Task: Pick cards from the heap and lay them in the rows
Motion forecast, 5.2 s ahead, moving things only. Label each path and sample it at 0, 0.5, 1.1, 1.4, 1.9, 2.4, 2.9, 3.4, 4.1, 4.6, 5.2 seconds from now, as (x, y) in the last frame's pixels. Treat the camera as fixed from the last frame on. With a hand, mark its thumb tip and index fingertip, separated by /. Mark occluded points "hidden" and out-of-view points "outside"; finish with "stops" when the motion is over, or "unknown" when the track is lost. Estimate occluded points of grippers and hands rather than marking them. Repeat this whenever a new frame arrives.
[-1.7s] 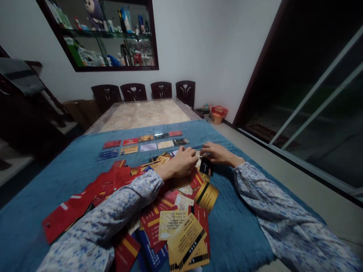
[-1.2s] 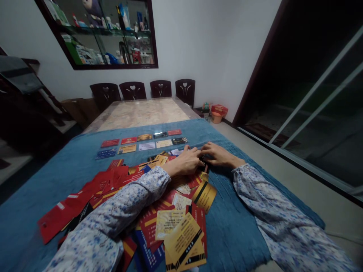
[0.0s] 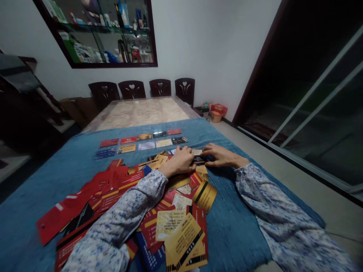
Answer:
black card with white lettering: (200, 159) (201, 159) (198, 154) (198, 153) (197, 152) (197, 152) (196, 151) (197, 151) (192, 150) (182, 146) (170, 143)
left hand: (195, 165)/(190, 164) (195, 164)/(191, 163) (188, 154)/(192, 157) (186, 156)/(193, 153) (186, 156)/(190, 151) (186, 157)/(189, 152) (185, 157)/(190, 152) (187, 158)/(189, 150) (183, 156)/(185, 151) (174, 154)/(175, 148) (162, 149)/(163, 144)
right hand: (206, 164)/(200, 159) (207, 162)/(201, 158) (206, 152)/(200, 153) (207, 154)/(200, 150) (205, 155)/(199, 148) (204, 158)/(198, 147) (205, 156)/(199, 145) (205, 157)/(199, 146) (202, 155)/(197, 146) (191, 153)/(187, 144) (178, 147)/(178, 142)

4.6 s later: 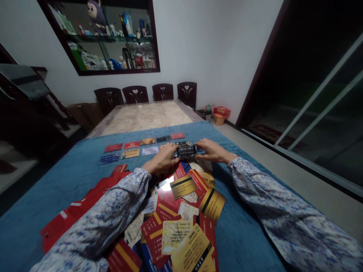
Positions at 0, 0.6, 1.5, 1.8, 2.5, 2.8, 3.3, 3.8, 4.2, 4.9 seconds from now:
black card with white lettering: (186, 150) (173, 146) (163, 138) stops
left hand: (178, 159)/(180, 153) (166, 154)/(167, 148) (158, 146)/(159, 141) (158, 144)/(159, 139) (158, 144)/(158, 141) stops
right hand: (196, 157)/(192, 148) (183, 152)/(182, 146) (172, 143)/(171, 139) (172, 142)/(171, 138) (171, 142)/(170, 138) (171, 142)/(170, 138) (171, 142)/(170, 138) (173, 140)/(170, 135) (178, 136)/(178, 137) (194, 145)/(194, 147)

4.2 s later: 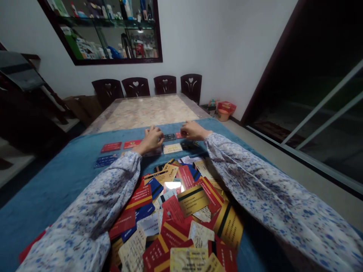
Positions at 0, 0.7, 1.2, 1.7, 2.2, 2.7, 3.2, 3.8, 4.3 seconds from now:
left hand: (163, 139)/(164, 140) (177, 150)/(178, 152) (200, 164)/(200, 166) (205, 172)/(206, 175) (209, 171)/(204, 169) (212, 172)/(207, 170) (216, 172)/(209, 168) (212, 171)/(207, 171) (206, 165)/(205, 172)
right hand: (183, 135)/(183, 136) (202, 146)/(202, 149) (212, 157)/(207, 157) (216, 161)/(206, 159) (217, 164)/(208, 159) (218, 166)/(213, 160) (216, 164)/(214, 160) (217, 167)/(211, 162) (221, 161)/(215, 161)

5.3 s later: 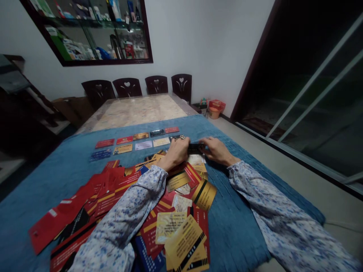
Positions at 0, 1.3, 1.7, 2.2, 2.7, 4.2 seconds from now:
black card with gold markings: (196, 149) (197, 148) (197, 147) (196, 147) (192, 142) (178, 136)
left hand: (184, 148)/(188, 146) (186, 154)/(189, 147) (187, 154)/(190, 145) (186, 152)/(188, 146) (185, 150)/(185, 142) (172, 143)/(171, 139)
right hand: (202, 149)/(198, 144) (204, 155)/(198, 144) (203, 153)/(198, 142) (203, 153)/(198, 142) (201, 148)/(196, 139) (186, 141)/(181, 135)

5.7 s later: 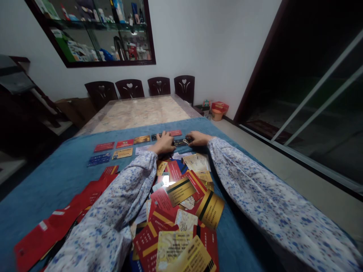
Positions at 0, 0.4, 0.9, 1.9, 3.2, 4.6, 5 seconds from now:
gold card with black stripe: (181, 191) (181, 191) (181, 191) (184, 189) (183, 173) (181, 157) (179, 161)
left hand: (175, 148)/(174, 144) (178, 150)/(178, 145) (183, 158)/(186, 153) (183, 197)/(174, 182) (182, 176)/(173, 180) (171, 160)/(173, 161) (172, 156)/(174, 155)
right hand: (189, 146)/(185, 140) (193, 144)/(187, 140) (198, 152)/(193, 150) (189, 174)/(185, 170) (190, 172)/(187, 174) (188, 154)/(187, 155) (183, 156)/(181, 156)

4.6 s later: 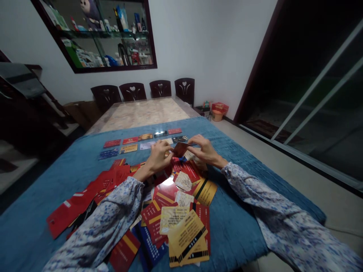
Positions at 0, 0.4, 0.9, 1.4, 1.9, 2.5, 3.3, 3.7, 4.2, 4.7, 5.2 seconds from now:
gold card with black stripe: (180, 150) (178, 152) (175, 151) (174, 154) (176, 153) (176, 153) (174, 154) (167, 151) (156, 145) (149, 140) (147, 139)
left hand: (172, 153)/(174, 154) (173, 148)/(174, 148) (170, 145)/(171, 148) (165, 155)/(166, 156) (165, 158)/(172, 152) (167, 159)/(171, 152) (166, 160)/(166, 157) (160, 158)/(159, 154) (147, 151)/(149, 144) (141, 146)/(143, 140) (140, 143)/(142, 140)
right hand: (186, 147)/(186, 148) (182, 148)/(180, 149) (180, 154)/(180, 154) (180, 150)/(180, 152) (183, 154)/(178, 150) (183, 158)/(175, 147) (182, 158)/(178, 151) (175, 154)/(172, 149) (163, 149)/(162, 145) (156, 143)/(155, 139) (154, 142)/(153, 137)

